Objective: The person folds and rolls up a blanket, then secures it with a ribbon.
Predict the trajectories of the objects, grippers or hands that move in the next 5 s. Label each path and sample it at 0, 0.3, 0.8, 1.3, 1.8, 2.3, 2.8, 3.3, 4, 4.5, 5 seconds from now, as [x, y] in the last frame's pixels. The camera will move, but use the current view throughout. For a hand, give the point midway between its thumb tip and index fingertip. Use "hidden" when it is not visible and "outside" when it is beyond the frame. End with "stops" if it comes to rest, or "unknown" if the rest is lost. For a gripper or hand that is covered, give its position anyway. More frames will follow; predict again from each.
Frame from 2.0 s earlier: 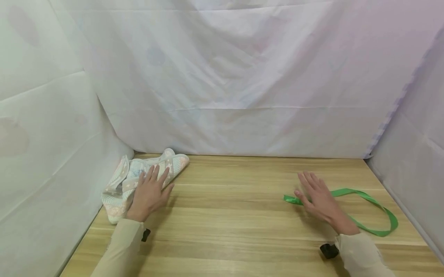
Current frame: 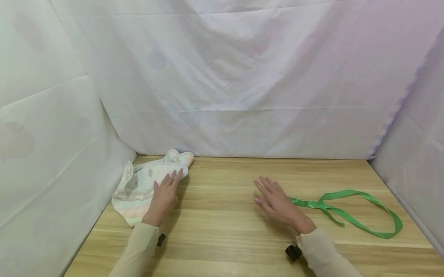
pastel striped patterned blanket: [148, 185] [154, 188] [168, 188] [184, 190] [188, 190] [198, 190] [216, 194] [216, 194] [215, 193] [213, 195] [212, 198]
left hand: [176, 182] [190, 185] [211, 190] [231, 199] [239, 204] [211, 191] [185, 184] [161, 178] [158, 177] [147, 190] [149, 222]
right hand: [256, 191] [252, 190] [249, 184] [247, 182] [247, 187] [261, 187] [283, 189] stops

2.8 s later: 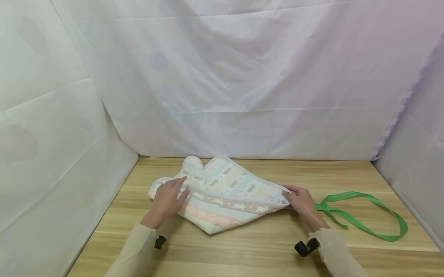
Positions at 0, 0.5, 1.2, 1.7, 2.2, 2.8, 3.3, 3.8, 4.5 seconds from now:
left hand: [187, 185] [162, 179] [160, 178] [149, 192] [150, 224] [161, 190] [166, 187] [166, 184] [158, 179]
right hand: [285, 191] [285, 191] [286, 192] [286, 193] [287, 193] [278, 182] [265, 182] [260, 178] [272, 174]

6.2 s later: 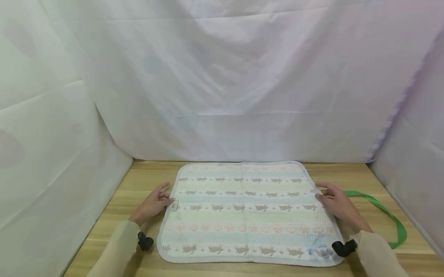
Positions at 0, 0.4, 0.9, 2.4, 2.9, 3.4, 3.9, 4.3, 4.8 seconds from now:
left hand: [170, 192] [170, 191] [169, 192] [270, 224] [313, 261] [322, 269] [331, 271] [342, 275] [340, 264]
right hand: [318, 191] [317, 193] [318, 192] [315, 181] stops

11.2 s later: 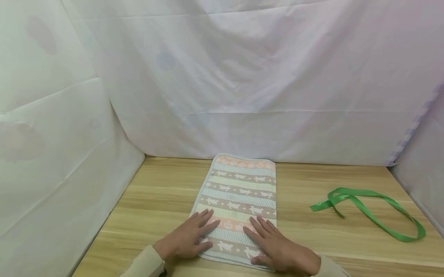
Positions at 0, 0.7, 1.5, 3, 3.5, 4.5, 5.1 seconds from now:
pastel striped patterned blanket: [239, 208] [235, 207] [233, 207] [231, 205] [232, 204] stops
left hand: [216, 235] [216, 235] [215, 237] [207, 244] [208, 236] [207, 223] [208, 220]
right hand: [247, 247] [246, 246] [246, 247] [252, 256] [253, 259] [256, 235] [256, 231]

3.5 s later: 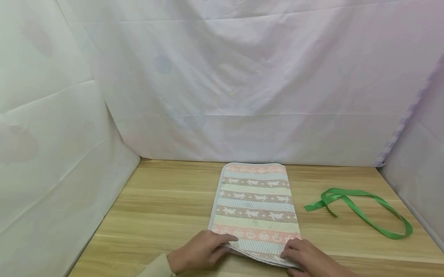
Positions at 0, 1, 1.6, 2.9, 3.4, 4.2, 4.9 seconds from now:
left hand: [236, 248] [232, 234] [231, 231] [229, 233] [231, 234] [233, 244] [233, 233]
right hand: [285, 268] [285, 242] [284, 237] [284, 237] [286, 241] [282, 251] [283, 240]

